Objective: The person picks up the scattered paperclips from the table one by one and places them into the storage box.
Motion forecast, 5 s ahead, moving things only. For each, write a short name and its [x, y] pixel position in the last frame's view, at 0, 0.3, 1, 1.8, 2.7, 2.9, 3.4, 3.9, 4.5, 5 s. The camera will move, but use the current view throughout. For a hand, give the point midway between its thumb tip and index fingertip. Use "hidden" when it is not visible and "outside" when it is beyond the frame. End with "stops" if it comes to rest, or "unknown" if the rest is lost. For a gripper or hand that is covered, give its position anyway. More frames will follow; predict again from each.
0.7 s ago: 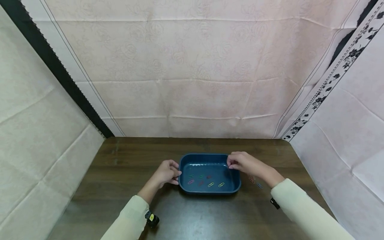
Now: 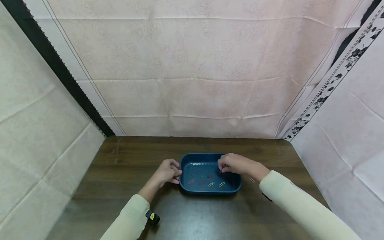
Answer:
right hand: [220, 172] [219, 174] [217, 177] [217, 178] [216, 175] [216, 174] [219, 171] [228, 168] [239, 166] [249, 170]

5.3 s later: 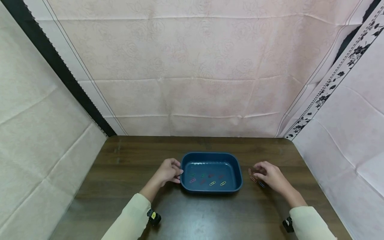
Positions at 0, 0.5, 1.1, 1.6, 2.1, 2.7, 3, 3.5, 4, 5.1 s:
pink paperclip: [255, 172] [255, 172] [255, 173] [255, 174] [253, 173] [248, 168] [243, 165] [234, 162] [221, 162] [202, 165]
right hand: [253, 171] [253, 174] [254, 175] [254, 175] [253, 175] [248, 169] [243, 166] [233, 163] [220, 162] [200, 166]

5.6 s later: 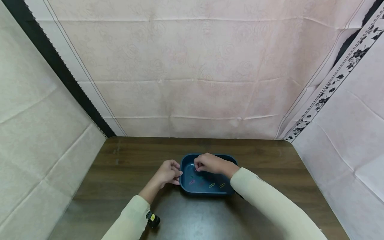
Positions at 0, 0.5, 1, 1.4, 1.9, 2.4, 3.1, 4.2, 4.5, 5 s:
right hand: [195, 171] [192, 172] [192, 173] [191, 173] [190, 173] [192, 171] [204, 168] [231, 163] [240, 164] [251, 171]

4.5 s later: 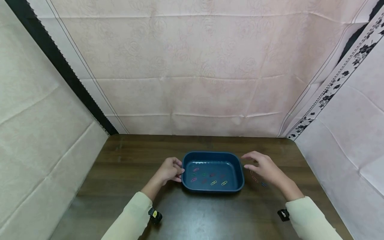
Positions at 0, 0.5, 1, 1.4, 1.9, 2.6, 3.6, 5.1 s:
blue paperclip: [263, 184] [263, 184] [263, 184] [263, 184] [263, 183] [263, 184] [262, 181] [238, 165]
right hand: [242, 162] [253, 169] [259, 181] [261, 184] [261, 184] [262, 184] [261, 180] [238, 164]

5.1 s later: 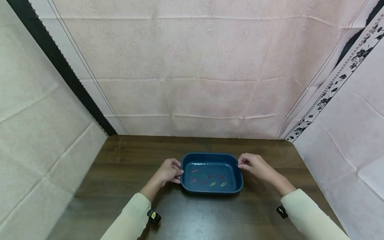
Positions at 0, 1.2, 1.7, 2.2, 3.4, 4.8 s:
blue paperclip: [238, 166] [213, 164] [207, 164] [203, 168] [203, 172] [204, 172]
right hand: [237, 166] [212, 164] [206, 164] [202, 169] [201, 172] [206, 168]

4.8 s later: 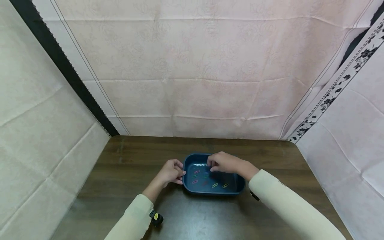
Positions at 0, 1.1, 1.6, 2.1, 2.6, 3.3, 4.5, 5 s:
right hand: [208, 169] [235, 161] [247, 165] [255, 175] [255, 181] [255, 182] [254, 182] [253, 179]

